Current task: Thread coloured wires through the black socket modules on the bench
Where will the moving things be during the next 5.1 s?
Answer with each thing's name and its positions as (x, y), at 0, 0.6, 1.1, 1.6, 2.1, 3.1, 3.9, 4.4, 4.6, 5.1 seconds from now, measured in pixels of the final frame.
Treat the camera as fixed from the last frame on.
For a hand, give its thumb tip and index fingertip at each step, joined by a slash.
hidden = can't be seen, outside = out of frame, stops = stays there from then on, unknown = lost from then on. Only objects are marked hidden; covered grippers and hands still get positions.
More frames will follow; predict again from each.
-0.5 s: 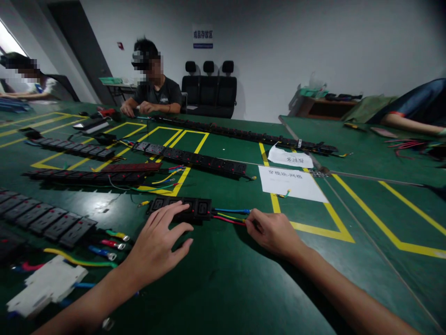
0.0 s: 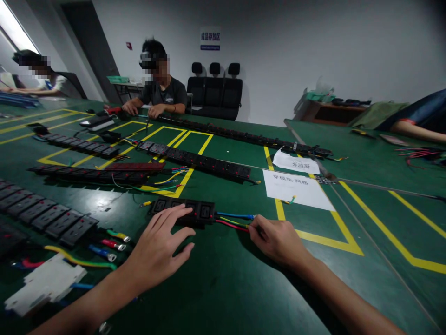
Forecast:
left hand: (186, 240)/(193, 235) (188, 239)/(195, 234) (187, 237)/(192, 240) (187, 236)/(192, 239) (188, 237)/(192, 239) (189, 238)/(194, 241) (190, 236)/(198, 238) (191, 236)/(200, 240) stops

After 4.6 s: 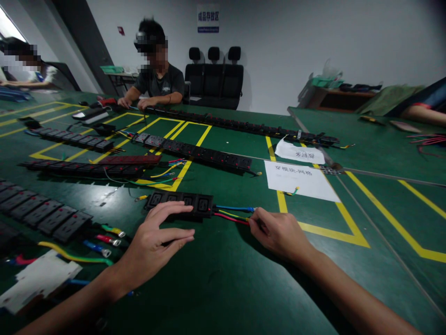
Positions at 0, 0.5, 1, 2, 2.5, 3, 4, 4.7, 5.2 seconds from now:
left hand: (186, 232)/(197, 235) (187, 233)/(197, 236) (191, 241)/(200, 237) (190, 240)/(198, 235) (190, 240)/(199, 234) (190, 239)/(198, 235) (191, 243)/(206, 219) (189, 243)/(204, 221) (188, 244)/(204, 223)
right hand: (253, 222)/(255, 226) (253, 221)/(256, 227) (253, 222)/(256, 227) (253, 222)/(256, 226) (254, 222)/(256, 227) (253, 222)/(256, 227) (255, 216)/(250, 205) (254, 215)/(250, 204) (254, 216)/(248, 209)

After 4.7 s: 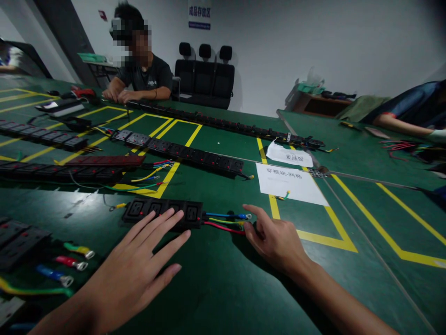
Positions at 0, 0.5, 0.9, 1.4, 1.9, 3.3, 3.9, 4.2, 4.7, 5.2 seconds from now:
right hand: (247, 224)/(243, 211) (247, 225)/(240, 216) (247, 224)/(240, 212) (246, 225)/(240, 218) stops

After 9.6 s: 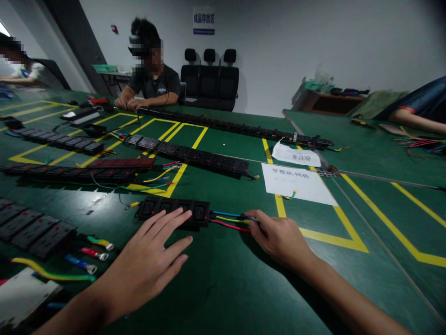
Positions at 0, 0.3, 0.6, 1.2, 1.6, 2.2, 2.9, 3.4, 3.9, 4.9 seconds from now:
left hand: (181, 253)/(195, 240) (181, 253)/(196, 239) (181, 251)/(198, 234) (167, 230)/(175, 211) (162, 218)/(159, 194) (151, 210)/(152, 191) (152, 216)/(156, 193) (151, 221)/(160, 199) stops

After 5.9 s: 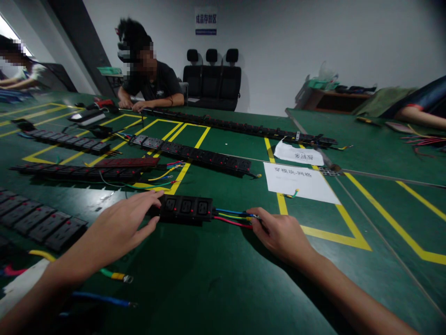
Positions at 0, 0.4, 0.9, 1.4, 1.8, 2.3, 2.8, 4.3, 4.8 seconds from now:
left hand: (156, 218)/(160, 207) (157, 216)/(160, 208) (157, 215)/(158, 210) (158, 216)/(158, 209) (157, 216)/(160, 206) (157, 218)/(162, 205) (166, 218)/(167, 197) unknown

